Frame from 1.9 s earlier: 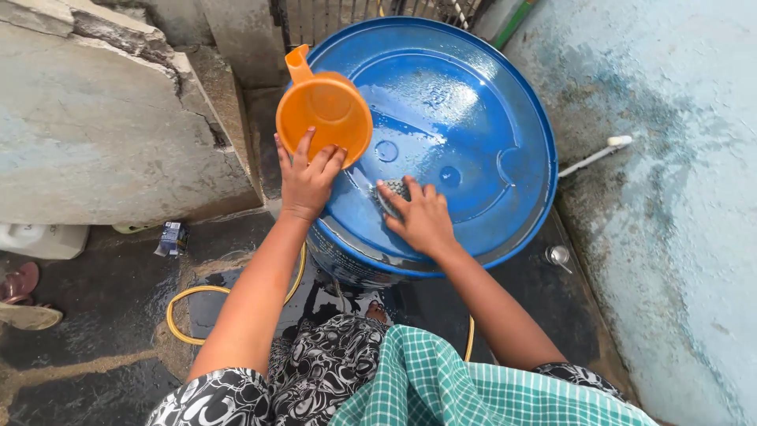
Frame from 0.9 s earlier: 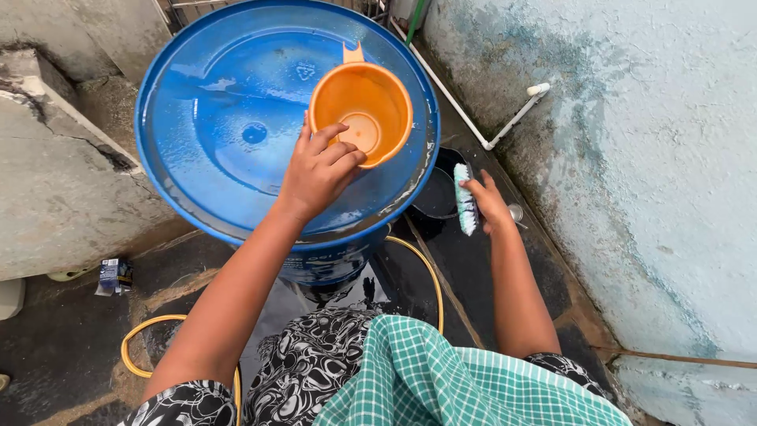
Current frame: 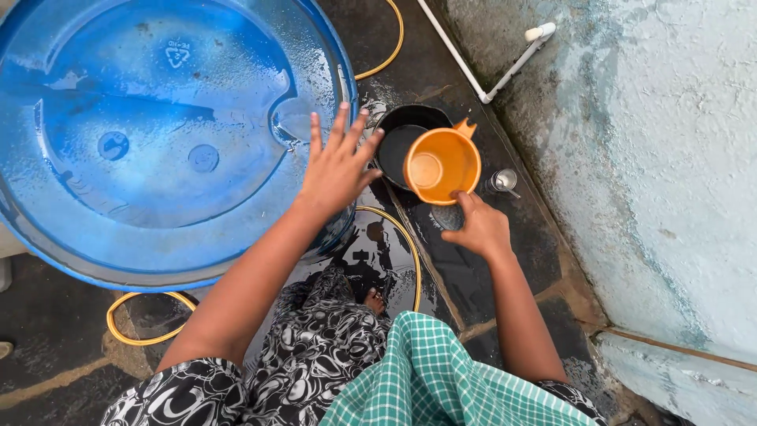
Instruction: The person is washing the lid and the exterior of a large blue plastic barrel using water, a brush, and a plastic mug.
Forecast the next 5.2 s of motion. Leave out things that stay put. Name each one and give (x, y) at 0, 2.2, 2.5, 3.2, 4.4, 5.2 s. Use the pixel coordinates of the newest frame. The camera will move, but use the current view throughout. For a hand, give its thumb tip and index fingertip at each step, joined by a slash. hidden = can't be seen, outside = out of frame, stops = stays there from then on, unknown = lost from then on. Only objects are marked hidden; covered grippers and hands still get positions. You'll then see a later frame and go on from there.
orange plastic mug: (442, 164) (426, 166) (434, 148) (410, 44) (80, 69) (8, 98)
grey and teal scrub brush: (448, 215) (457, 180) (443, 176) (481, 98) hidden (202, 86)
right hand: (445, 234)/(454, 193) (442, 191)/(439, 182) (447, 183)/(445, 167) (505, 118)/(458, 71) (201, 83)/(205, 85) (210, 106)/(191, 69)

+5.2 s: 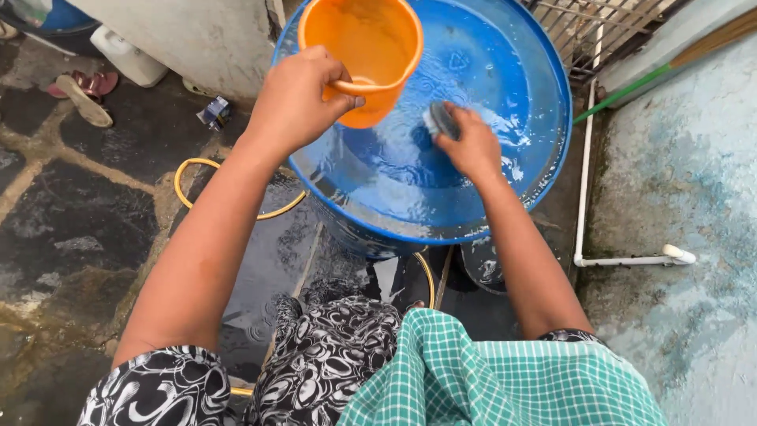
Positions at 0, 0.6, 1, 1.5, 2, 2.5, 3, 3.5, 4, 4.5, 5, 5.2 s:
orange plastic mug: (361, 53) (340, 63) (354, 68) (359, 71) (362, 68) (362, 67) (342, 56) (350, 28) (347, 33) (327, 20) (303, 15) (304, 16)
grey and teal scrub brush: (442, 121) (421, 148) (513, 139) (505, 133) (497, 117) (423, 138) (409, 124) (396, 106) (460, 68) (469, 63) (437, 68) (356, 80)
left hand: (353, 104)/(343, 88) (352, 122)/(352, 111) (359, 122)/(361, 106) (362, 126)/(364, 99) (367, 126)/(366, 100) (367, 125)/(365, 98) (362, 114)/(360, 91) (364, 83)/(360, 69) (359, 92)/(358, 68) (349, 72)/(343, 61) (317, 70)/(317, 56) (317, 70)/(317, 58)
right hand: (435, 138)/(446, 104) (400, 169)/(420, 133) (488, 153)/(514, 128) (485, 146)/(510, 119) (480, 120)/(503, 103) (414, 158)/(421, 122) (401, 145)/(409, 111) (400, 123)/(404, 86) (441, 86)/(457, 53) (447, 76)/(470, 50) (407, 80)/(431, 53) (340, 98)/(357, 61)

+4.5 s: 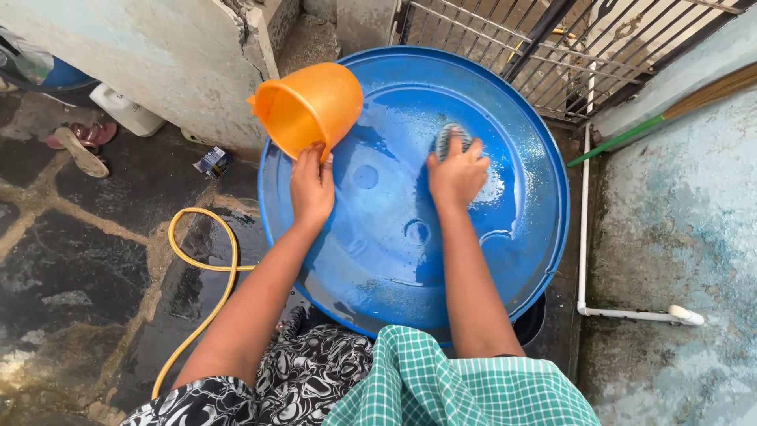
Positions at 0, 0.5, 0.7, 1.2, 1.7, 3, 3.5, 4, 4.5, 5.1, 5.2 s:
orange plastic mug: (307, 110) (283, 108) (283, 108) (240, 93) (208, 99) (260, 172) (268, 175) (264, 181) (374, 232) stops
grey and teal scrub brush: (453, 143) (420, 151) (338, 164) (339, 166) (280, 130) (338, 337) (336, 338) (418, 357) (473, 327) (511, 286) (498, 302)
left hand: (330, 158)/(324, 147) (297, 159)/(297, 145) (297, 160)/(298, 146) (252, 142)/(254, 134) (221, 143)/(225, 133) (280, 220)/(281, 205) (290, 227)/(290, 212) (288, 231)/(287, 214) (374, 290)/(382, 275) stops
right hand: (431, 156)/(454, 131) (390, 161)/(414, 136) (322, 182)/(338, 146) (318, 179)/(340, 150) (270, 150)/(277, 116) (353, 356)/(319, 344) (338, 375)/(316, 337) (408, 393)/(400, 351) (451, 323)/(483, 313) (485, 282)/(522, 278) (474, 297)/(512, 288)

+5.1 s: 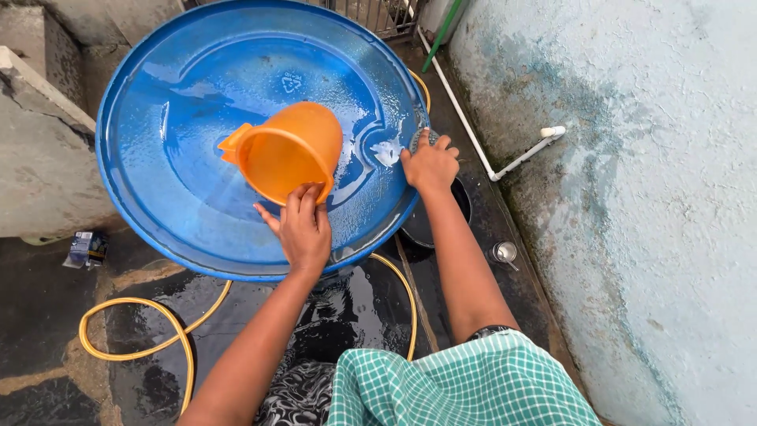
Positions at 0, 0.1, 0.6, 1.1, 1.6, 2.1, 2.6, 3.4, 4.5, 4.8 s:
orange plastic mug: (290, 153) (292, 156) (295, 153) (296, 152) (319, 112) (336, 104) (319, 99) (310, 81) (316, 74) (322, 71)
grey and teal scrub brush: (425, 144) (422, 161) (424, 132) (424, 109) (428, 122) (423, 111) (396, 64) (391, 57) (342, 8) (393, 45)
left hand: (319, 206)/(317, 188) (322, 205)/(319, 187) (325, 205)/(323, 188) (327, 202)/(322, 184) (343, 165)/(337, 145) (352, 152)/(345, 128) (345, 146)/(333, 121) (346, 123)/(329, 103) (348, 116)/(334, 95) (353, 110)/(337, 90)
right hand: (404, 153)/(429, 134) (402, 169)/(426, 145) (405, 140)/(427, 117) (406, 119)/(426, 97) (409, 135)/(425, 111) (409, 128)/(419, 100) (386, 81)/(389, 55) (385, 73)/(382, 49) (337, 28)/(332, 5) (384, 59)/(381, 34)

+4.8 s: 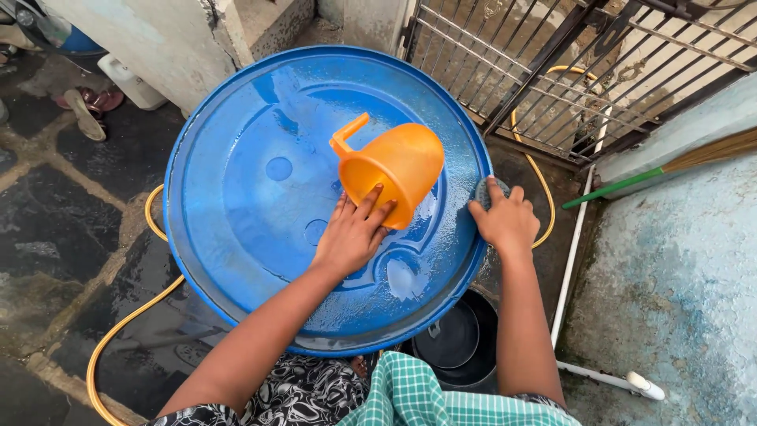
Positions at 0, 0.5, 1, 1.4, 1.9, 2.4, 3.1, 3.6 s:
orange plastic mug: (392, 173) (393, 168) (387, 162) (271, 147) (268, 141) (268, 142) (299, 180) (477, 328)
grey and teal scrub brush: (491, 194) (482, 146) (505, 244) (491, 281) (397, 213) (460, 239) (497, 320) (471, 425)
left hand: (389, 226)/(392, 198) (386, 226)/(391, 199) (392, 213)/(393, 195) (289, 207)/(285, 182) (292, 198)/(287, 176) (294, 200)/(289, 178) (296, 236)/(296, 219) (421, 369)/(431, 361)
right hand: (470, 200)/(490, 175) (466, 142)/(486, 117) (491, 236)/(519, 212) (477, 271)/(514, 252) (379, 221)/(409, 189) (441, 234)/(476, 211) (497, 296)/(520, 284) (480, 406)/(474, 408)

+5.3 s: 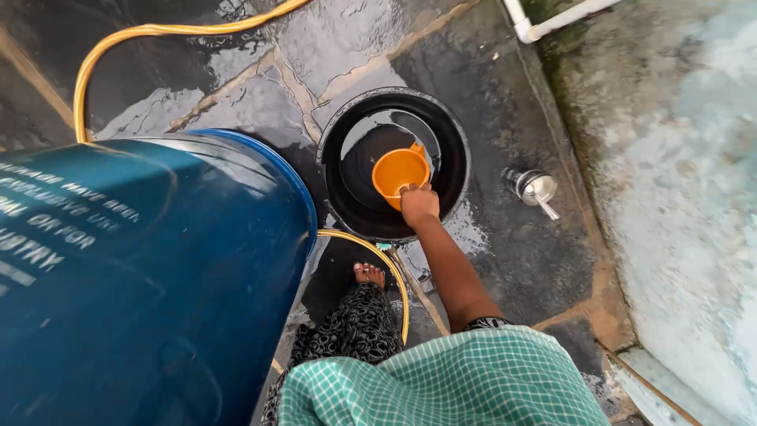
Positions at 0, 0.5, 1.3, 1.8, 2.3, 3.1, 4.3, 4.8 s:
orange plastic mug: (401, 175) (416, 176) (332, 238) outside outside outside outside outside
right hand: (404, 201)/(405, 196) (401, 183)/(401, 180) (343, 271)/(348, 255) outside outside outside outside outside

